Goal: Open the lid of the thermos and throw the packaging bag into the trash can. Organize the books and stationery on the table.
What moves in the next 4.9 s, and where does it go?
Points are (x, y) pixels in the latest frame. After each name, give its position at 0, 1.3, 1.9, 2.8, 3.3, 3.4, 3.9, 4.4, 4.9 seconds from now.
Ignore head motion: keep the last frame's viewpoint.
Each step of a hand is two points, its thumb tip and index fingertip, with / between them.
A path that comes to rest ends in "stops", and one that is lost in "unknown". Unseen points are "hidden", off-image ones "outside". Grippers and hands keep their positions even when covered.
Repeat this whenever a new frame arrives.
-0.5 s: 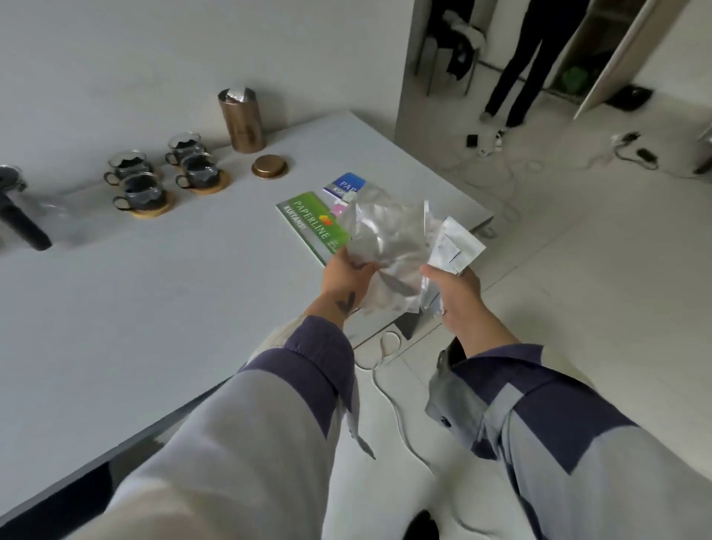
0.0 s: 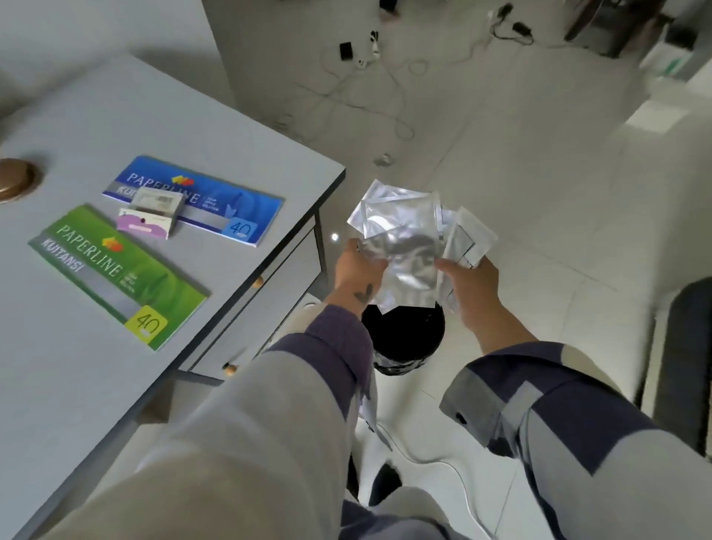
green Paperline receipt book: (117, 275) (117, 275) (140, 275) (145, 255) (129, 167) (120, 155) (90, 148) (14, 109) hidden
blue Paperline receipt book: (198, 200) (198, 200) (187, 187) (217, 224) (190, 147) (178, 143) (144, 155) (121, 163) (119, 162)
small pink and white box: (151, 212) (151, 212) (164, 216) (179, 197) (152, 106) (139, 104) (107, 124) (82, 133) (68, 122)
left hand: (388, 257)/(364, 242) (297, 237)/(299, 213) (101, 244)/(53, 264) (71, 229)/(61, 234) (65, 136)/(61, 139) (66, 119)/(64, 119) (40, 103)/(47, 112) (23, 109)/(22, 105) (28, 100)/(33, 102)
right hand: (436, 261)/(447, 250) (345, 219)/(339, 205) (132, 220)/(173, 182) (155, 199)/(168, 184) (123, 90)/(136, 83) (109, 83)/(123, 77) (81, 102)/(97, 96) (53, 106)/(80, 108) (43, 94)/(70, 101)

